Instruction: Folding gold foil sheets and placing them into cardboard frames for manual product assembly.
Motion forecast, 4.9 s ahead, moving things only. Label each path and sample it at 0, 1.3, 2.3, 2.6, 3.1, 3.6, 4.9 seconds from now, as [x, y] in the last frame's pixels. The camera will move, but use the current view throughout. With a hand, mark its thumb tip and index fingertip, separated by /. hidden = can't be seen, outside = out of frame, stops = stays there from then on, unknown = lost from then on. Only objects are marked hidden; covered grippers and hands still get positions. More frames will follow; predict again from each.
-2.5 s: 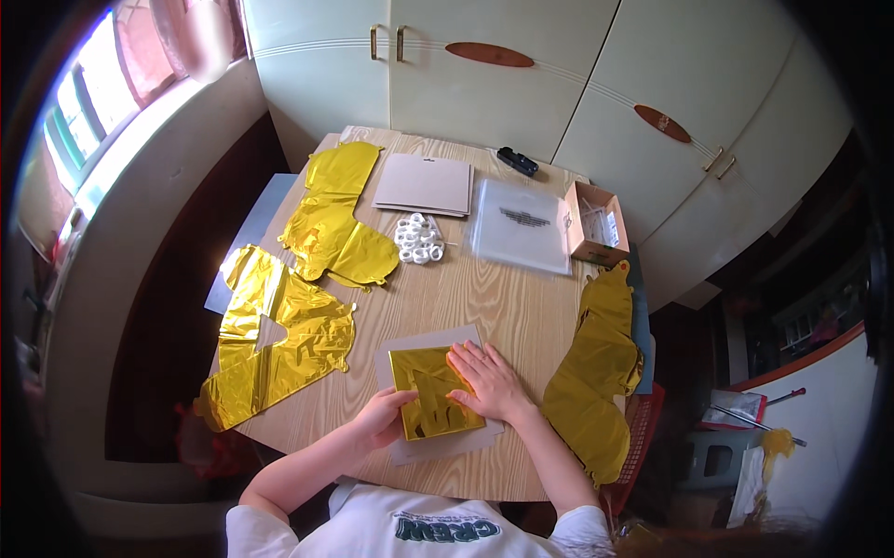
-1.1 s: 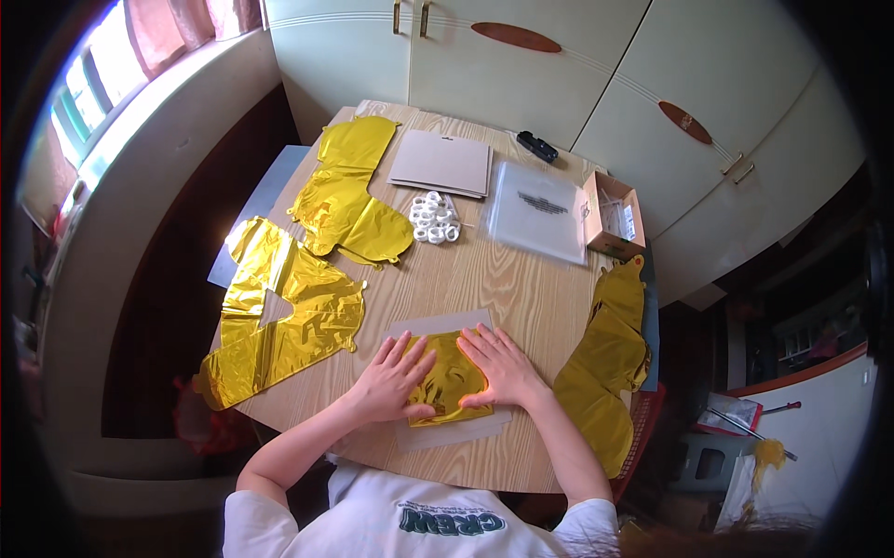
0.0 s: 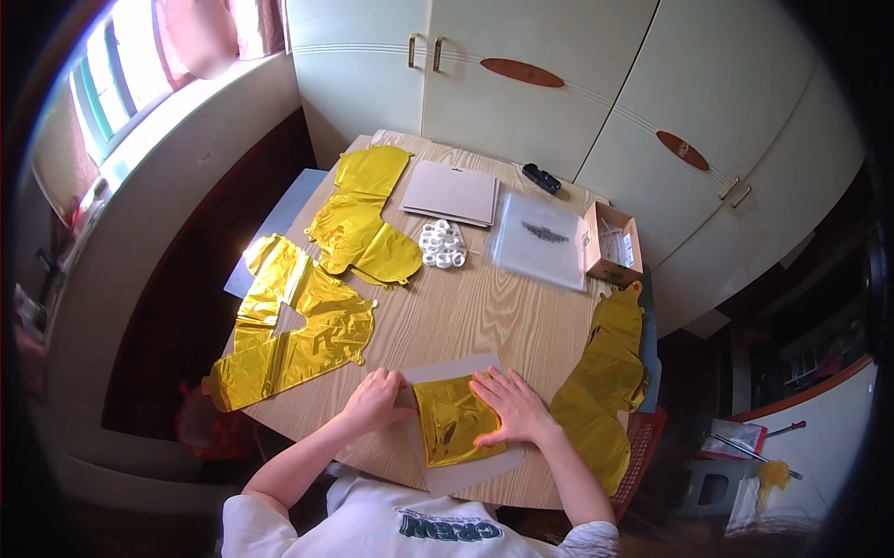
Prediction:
folded gold foil balloon: hidden [460, 417] [460, 417] [460, 417] [460, 417] [460, 417] [399, 442]
cardboard backing card: [460, 421] [460, 421] [460, 421] [460, 421] [460, 421] [460, 421] [387, 451]
clear plastic bag with printed text: [541, 241] [541, 241] [541, 241] [540, 239] [561, 222] [540, 334] [534, 338]
left hand: [408, 408]/[397, 391] [380, 299]/[382, 271] [395, 439]/[400, 428] [401, 440]/[407, 433] [395, 420]/[396, 399] [410, 476]/[416, 452] [377, 480]/[387, 476]

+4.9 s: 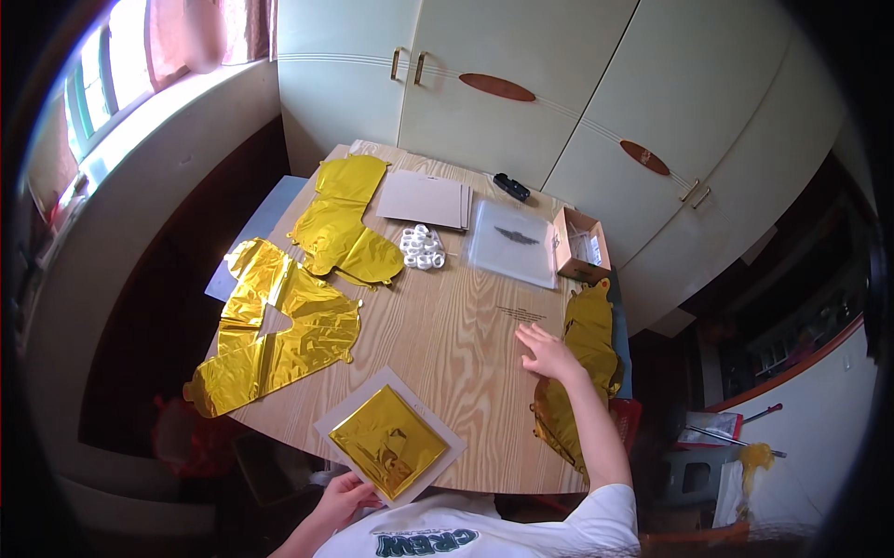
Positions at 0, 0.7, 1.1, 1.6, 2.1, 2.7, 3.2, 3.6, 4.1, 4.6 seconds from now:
folded gold foil balloon: [388, 441] [430, 428] [442, 429] [431, 392] [432, 380] [430, 374] [430, 374] [430, 371] [430, 384] [440, 393]
cardboard backing card: [390, 438] [437, 430] [448, 433] [438, 414] [438, 408] [443, 404] [445, 398] stops
clear plastic bag with printed text: [515, 329] [500, 341] [498, 347] stops
left hand: [370, 481]/[379, 477] [400, 469]/[411, 465] [415, 467]/[423, 464] [411, 449]/[420, 442] [410, 444]/[418, 439] [421, 439]/[427, 432] [400, 424]/[394, 412] [412, 345]/[404, 324] [408, 366]/[407, 352] [431, 384]/[439, 355]
right hand: [524, 356]/[517, 331] [502, 366]/[495, 348] [492, 366]/[487, 355] [483, 377]/[483, 372] [489, 377]/[484, 372] [488, 382]/[486, 377] [485, 383]/[485, 378] stops

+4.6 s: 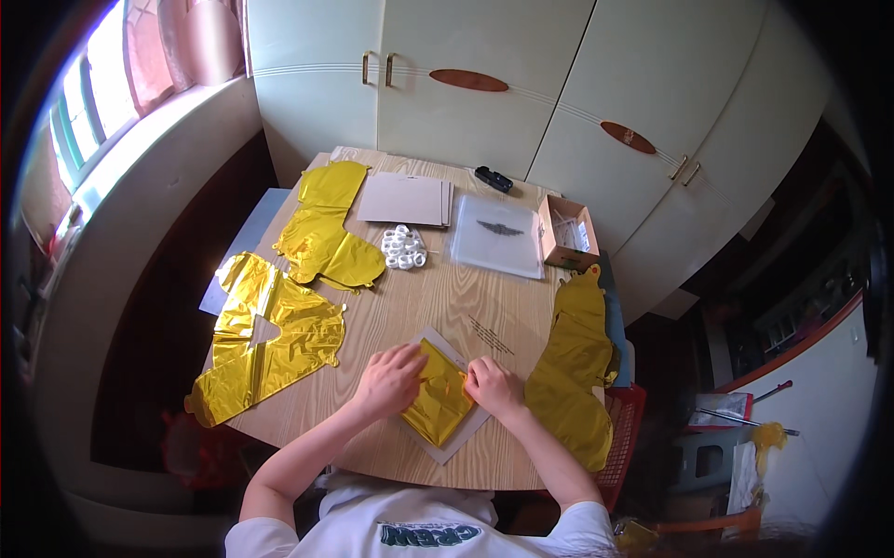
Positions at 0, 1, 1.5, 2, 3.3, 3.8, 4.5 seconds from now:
left hand: [418, 384]/[425, 354] [438, 404]/[439, 363] [423, 346]/[419, 335] [429, 349]/[413, 341] [421, 456]/[406, 416] [422, 440]/[404, 400] [451, 419]/[445, 373]
right hand: [472, 373]/[475, 371] [464, 364]/[466, 363] [463, 364]/[465, 362] [462, 364]/[464, 363] [422, 348]/[424, 346] [424, 351]/[423, 348] [433, 347]/[432, 338]

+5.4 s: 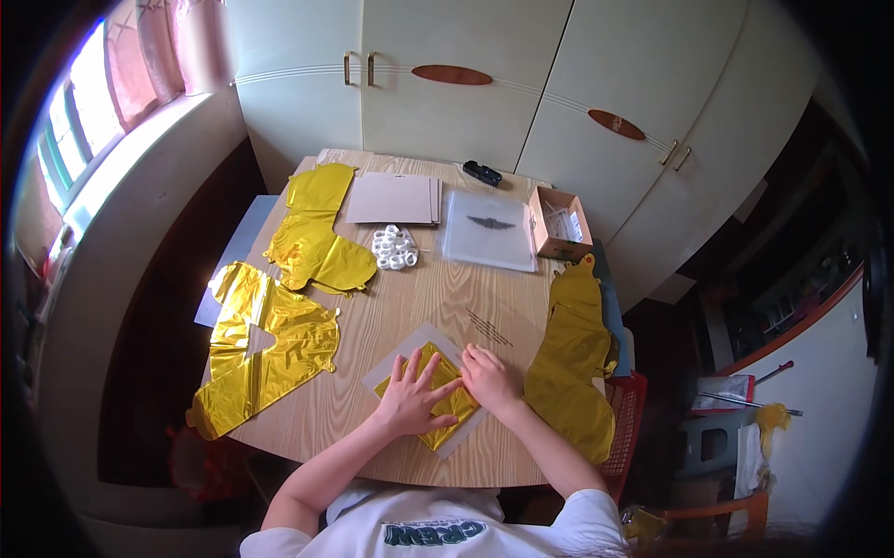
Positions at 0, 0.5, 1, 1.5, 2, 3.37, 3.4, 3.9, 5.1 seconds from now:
folded gold foil balloon: hidden hidden [432, 394] [435, 388] [435, 381] [453, 353] [453, 353] [437, 369] [440, 373]
cardboard backing card: hidden hidden [432, 390] [435, 384] [435, 380] [455, 350] [455, 350] [437, 369] [438, 374]
clear plastic bag with printed text: [478, 342] [480, 343] [481, 342] [482, 340] [483, 344] [456, 347] [456, 347] [437, 367] [438, 374]
right hand: [462, 370]/[464, 354] [465, 364]/[467, 358] [462, 353]/[466, 353] [463, 357]/[466, 359] [465, 360]/[465, 361] [449, 370]/[445, 363] [448, 371]/[445, 364] [435, 407]/[434, 405] [467, 428]/[463, 411]

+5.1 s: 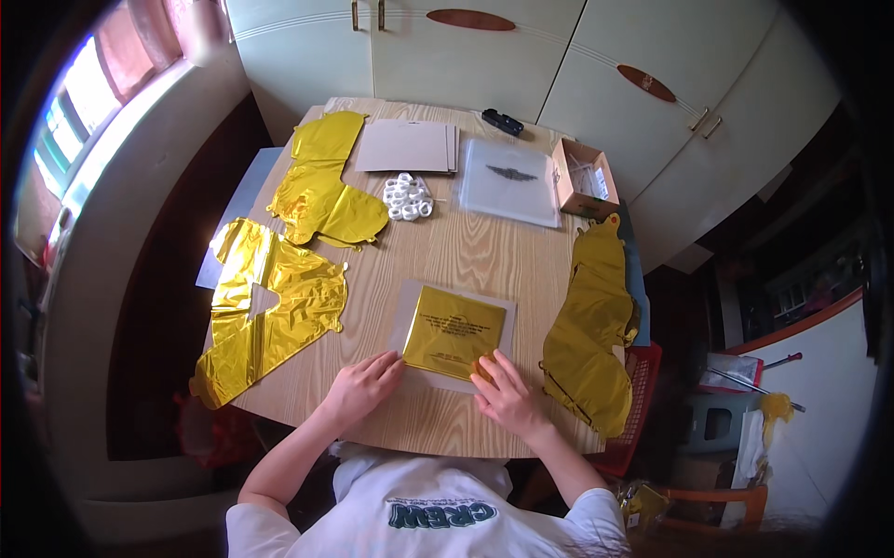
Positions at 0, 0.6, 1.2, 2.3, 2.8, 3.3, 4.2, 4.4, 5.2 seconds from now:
folded gold foil balloon: [454, 333] [457, 325] [450, 320] [438, 322] [386, 362] [391, 385] [402, 404] [403, 411] [398, 418]
cardboard backing card: [453, 335] [456, 326] [447, 323] [434, 327] [382, 366] [388, 389] [398, 405] [399, 412] [395, 415]
clear plastic bag with printed text: [453, 335] [456, 326] [447, 324] [434, 327] [383, 367] [388, 390] [398, 407] [399, 413] [395, 415]
left hand: [395, 381]/[399, 363] [391, 377]/[395, 361] [448, 414]/[439, 382] [437, 420]/[434, 390] [379, 456]/[370, 426] [382, 468]/[380, 450] [382, 459]/[385, 450] [379, 462]/[382, 450] [369, 463]/[367, 443]
right hand: [481, 393]/[478, 376] [495, 388]/[494, 377] [459, 374]/[455, 358] [460, 376]/[454, 353] [436, 453]/[427, 434] [423, 469]/[413, 457] [422, 477]/[410, 469] [460, 382]/[457, 361] [450, 388]/[433, 392]

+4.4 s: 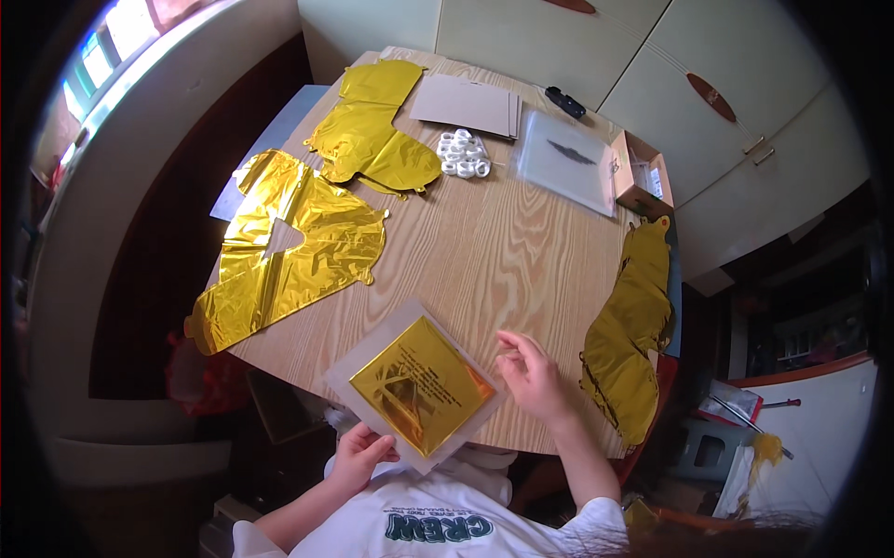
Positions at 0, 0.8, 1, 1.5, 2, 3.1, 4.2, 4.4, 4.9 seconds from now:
folded gold foil balloon: [422, 385] [419, 392] [419, 393] [419, 394] [422, 395] [439, 371] [455, 360] [457, 356] [479, 327]
cardboard backing card: [418, 385] [416, 388] [416, 389] [415, 390] [418, 390] [437, 368] [452, 358] [455, 355] [478, 325]
clear plastic bag with printed text: [418, 386] [416, 388] [416, 389] [415, 390] [418, 391] [437, 369] [452, 359] [455, 356] [478, 327]
left hand: [387, 438]/[391, 425] [376, 438]/[376, 414] [375, 438]/[376, 416] [376, 437]/[378, 418] [376, 435]/[379, 421] [404, 438]/[410, 438] [402, 428]/[401, 414] [392, 401]/[401, 378] [422, 363]/[434, 342]
right hand: [497, 361]/[496, 338] [486, 367]/[465, 368] [482, 367]/[463, 368] [476, 373]/[469, 376] [481, 375]/[471, 379] [419, 441]/[415, 418] [452, 428]/[454, 400] [457, 423]/[459, 398] [482, 390]/[483, 367]

